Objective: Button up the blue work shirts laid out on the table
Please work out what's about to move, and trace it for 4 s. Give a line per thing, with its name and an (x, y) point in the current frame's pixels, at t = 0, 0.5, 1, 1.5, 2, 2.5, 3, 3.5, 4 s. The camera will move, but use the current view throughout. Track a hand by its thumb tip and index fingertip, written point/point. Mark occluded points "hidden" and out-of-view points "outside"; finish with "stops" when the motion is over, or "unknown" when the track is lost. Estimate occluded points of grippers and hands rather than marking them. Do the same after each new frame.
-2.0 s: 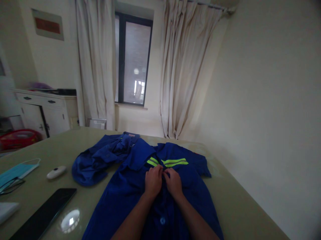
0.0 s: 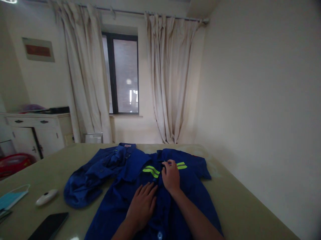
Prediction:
blue work shirt with bright yellow-green stripes: (158, 193) (159, 192) (159, 194) (159, 195) (160, 197) (159, 198) (161, 197) (161, 195) (163, 188)
left hand: (154, 197)/(159, 187) (153, 187)/(157, 187) (156, 174)/(158, 171) (156, 177)/(158, 174) (156, 177)/(159, 175) (157, 176)/(159, 181) (158, 176)/(161, 178) (158, 179)/(159, 173) (155, 198)/(157, 183)
right hand: (165, 169)/(162, 164) (162, 168)/(160, 169) (161, 174)/(158, 175) (162, 178)/(158, 179) (160, 181)/(158, 180) (161, 180)/(159, 183) (163, 179)/(161, 183) (166, 173)/(166, 169) (164, 164)/(166, 159)

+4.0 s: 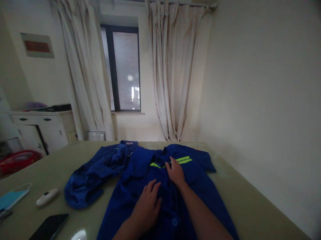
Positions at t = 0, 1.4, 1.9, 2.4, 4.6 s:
blue work shirt with bright yellow-green stripes: (167, 188) (165, 183) (171, 202) (169, 192) (168, 198)
left hand: (158, 198)/(161, 183) (121, 227)/(127, 226) outside (165, 225)/(162, 199) (172, 193)/(167, 181)
right hand: (167, 162)/(169, 157) (200, 203)/(194, 194) outside/(210, 237) (172, 209)/(174, 190) (184, 217)/(181, 218)

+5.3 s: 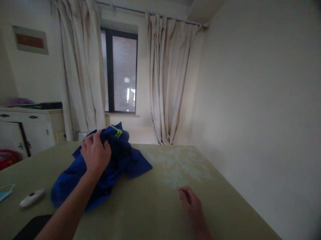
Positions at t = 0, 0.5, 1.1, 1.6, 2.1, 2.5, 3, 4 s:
blue work shirt with bright yellow-green stripes: (108, 162) (97, 172) stops
left hand: (109, 140)/(104, 132) (155, 211)/(163, 197) (149, 214)/(152, 208) (150, 219)/(152, 216) stops
right hand: (180, 191)/(178, 193) (161, 210)/(154, 203) (150, 224)/(142, 212) (149, 231)/(139, 222) stops

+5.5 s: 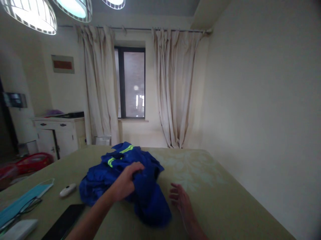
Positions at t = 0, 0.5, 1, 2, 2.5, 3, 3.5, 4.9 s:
blue work shirt with bright yellow-green stripes: (131, 179) (160, 202) (170, 199) (153, 204) (165, 195) (181, 188) (180, 194) (189, 195)
left hand: (139, 177)/(146, 172) (131, 199)/(124, 180) (130, 181)/(135, 175) (110, 163)/(114, 161) (124, 150)/(119, 156) (159, 189)/(158, 171) (163, 204)/(164, 208) (170, 197)/(165, 180)
right hand: (179, 184)/(171, 186) (205, 184)/(199, 175) (239, 210)/(233, 200) (180, 165)/(180, 170) (216, 137)/(210, 140) (193, 171)/(192, 161) (184, 237)/(177, 214) (205, 195)/(200, 196)

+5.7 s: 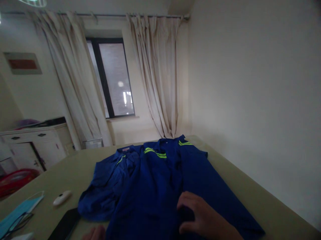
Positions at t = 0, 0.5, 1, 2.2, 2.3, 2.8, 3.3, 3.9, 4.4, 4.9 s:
blue work shirt with bright yellow-green stripes: (171, 187) (175, 179) (172, 174) (173, 173) (173, 174) (171, 174) (169, 174) stops
right hand: (181, 225)/(178, 210) (188, 198)/(184, 181) (185, 184)/(184, 178) (184, 181)/(180, 179) (185, 182)/(180, 177) (178, 173)/(178, 173) (173, 186)/(170, 174) (174, 180)/(170, 178) (174, 178)/(171, 175) (177, 172)/(176, 173)

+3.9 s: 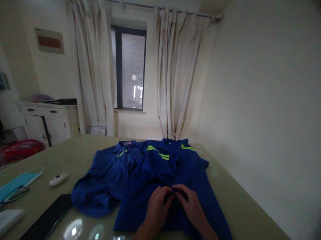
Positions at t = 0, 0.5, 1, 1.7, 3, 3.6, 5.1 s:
left hand: (171, 195)/(174, 193) (165, 182)/(167, 189) (170, 190)/(168, 197) (171, 217)/(170, 202) (170, 198)/(174, 198) (170, 197)/(176, 197) (174, 196)/(173, 194)
right hand: (175, 191)/(171, 187) (176, 189)/(172, 184) (181, 184)/(178, 183) (173, 191)/(171, 187) (175, 194)/(170, 190) (174, 192)/(171, 193) (176, 195)/(174, 190)

